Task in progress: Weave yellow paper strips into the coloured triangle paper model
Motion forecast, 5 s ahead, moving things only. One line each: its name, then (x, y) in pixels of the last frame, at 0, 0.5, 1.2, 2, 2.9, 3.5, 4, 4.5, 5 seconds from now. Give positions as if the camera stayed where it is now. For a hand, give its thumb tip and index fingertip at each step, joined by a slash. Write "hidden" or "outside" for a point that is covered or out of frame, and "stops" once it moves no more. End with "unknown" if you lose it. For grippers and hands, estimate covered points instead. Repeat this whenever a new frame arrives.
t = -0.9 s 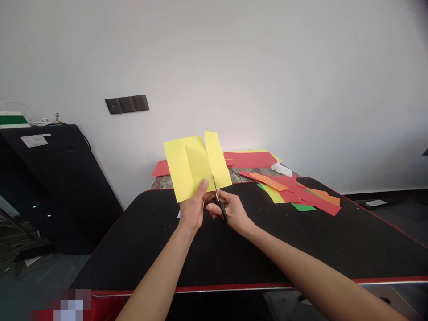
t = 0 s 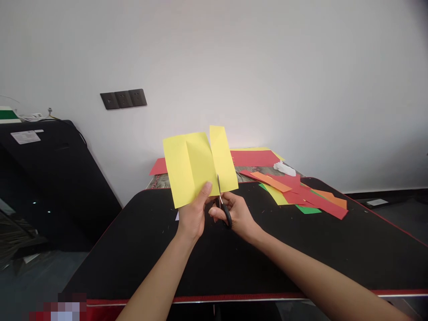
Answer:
creased yellow paper sheet: (200, 167) (192, 151) (195, 150) (204, 157) (212, 163) (207, 168) (206, 172) (204, 177) (206, 183)
black-handled scissors: (222, 204) (214, 182) (212, 172) (224, 184) (233, 192) (233, 198) (233, 199) (233, 202) (236, 209)
left hand: (216, 180)/(206, 170) (207, 159)/(199, 155) (206, 157)/(201, 154) (219, 165)/(210, 161) (232, 185)/(221, 167) (204, 170)/(203, 155) (195, 168)/(193, 151) (195, 169)/(192, 170) (202, 157)/(200, 151)
right hand: (205, 212)/(212, 203) (200, 190)/(207, 187) (202, 176)/(203, 178) (212, 192)/(215, 192) (220, 201)/(224, 193) (222, 211)/(229, 203) (225, 214)/(229, 207) (229, 223)/(226, 212) (233, 232)/(231, 220)

